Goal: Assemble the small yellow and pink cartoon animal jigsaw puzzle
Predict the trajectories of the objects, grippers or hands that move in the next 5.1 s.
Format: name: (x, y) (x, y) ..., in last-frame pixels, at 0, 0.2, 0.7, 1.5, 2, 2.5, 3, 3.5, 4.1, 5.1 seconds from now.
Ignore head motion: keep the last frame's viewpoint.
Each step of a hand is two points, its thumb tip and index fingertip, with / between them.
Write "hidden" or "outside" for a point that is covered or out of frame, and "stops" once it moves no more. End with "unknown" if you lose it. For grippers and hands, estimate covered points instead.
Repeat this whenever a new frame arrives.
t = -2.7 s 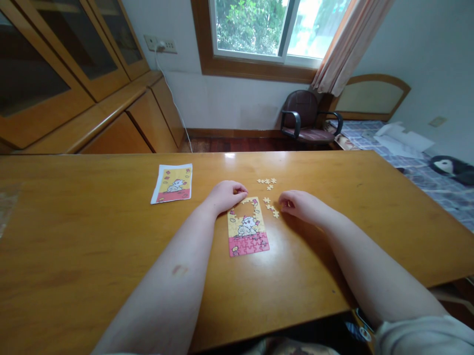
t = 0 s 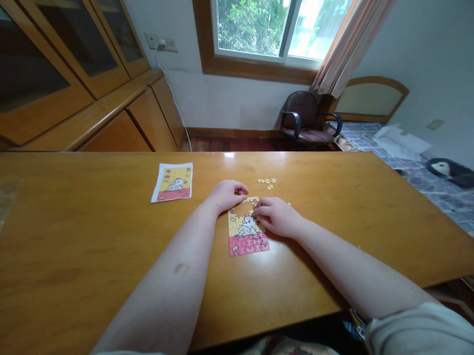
small yellow puzzle piece: (270, 207) (270, 207) (270, 207) (256, 220) (249, 219) (244, 215) stops
right hand: (257, 217)/(252, 217) (267, 206)/(260, 204) (281, 202)/(280, 204) (259, 222)/(258, 221) (252, 223)/(252, 223) (251, 227)/(248, 221) (251, 225)/(248, 218) (249, 228)/(246, 217) (267, 209)/(265, 204) (272, 214)/(279, 215)

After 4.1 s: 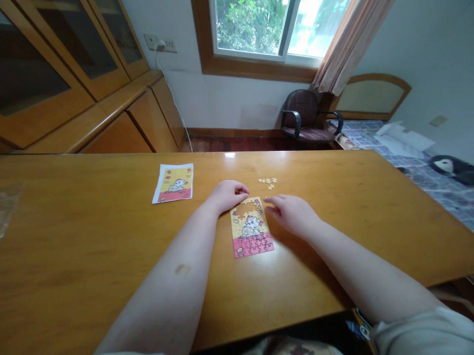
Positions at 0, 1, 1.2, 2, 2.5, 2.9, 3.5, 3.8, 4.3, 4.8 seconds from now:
small yellow puzzle piece: hidden hidden hidden (289, 206) (276, 206) (242, 213) (236, 210) (237, 209) stops
left hand: (247, 196)/(248, 196) (247, 194)/(247, 195) (247, 193)/(248, 195) (247, 193)/(247, 194) (247, 192)/(247, 194) (246, 192)/(248, 194) (244, 191)/(247, 193) (237, 183)/(242, 183) (243, 196)/(243, 196) (244, 196)/(243, 196)
right hand: (268, 209)/(266, 204) (273, 214)/(280, 215) (281, 205)/(285, 209) (291, 208)/(290, 207) (279, 210)/(277, 211) (248, 216)/(243, 217) (239, 210)/(235, 210) (239, 210)/(236, 210) (249, 215)/(243, 213) (244, 219)/(238, 216)

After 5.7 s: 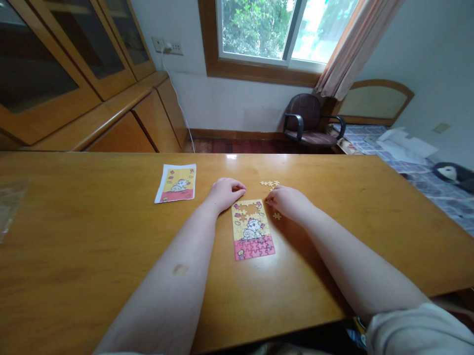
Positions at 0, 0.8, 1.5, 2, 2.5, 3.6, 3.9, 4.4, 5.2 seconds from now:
small yellow puzzle piece: (268, 201) (255, 207) (243, 215) (243, 216) (243, 215) (244, 214) (244, 214) hidden hidden
small yellow puzzle piece: (277, 216) (277, 216) hidden hidden hidden (274, 214) (274, 214) (245, 216) (240, 213)
right hand: (270, 201)/(268, 203) (255, 209)/(248, 200) (247, 218)/(242, 214) (244, 219)/(241, 215) (246, 220)/(242, 216) (279, 216)/(277, 214) (277, 214)/(276, 214) (245, 218)/(244, 215) (244, 216)/(240, 214)

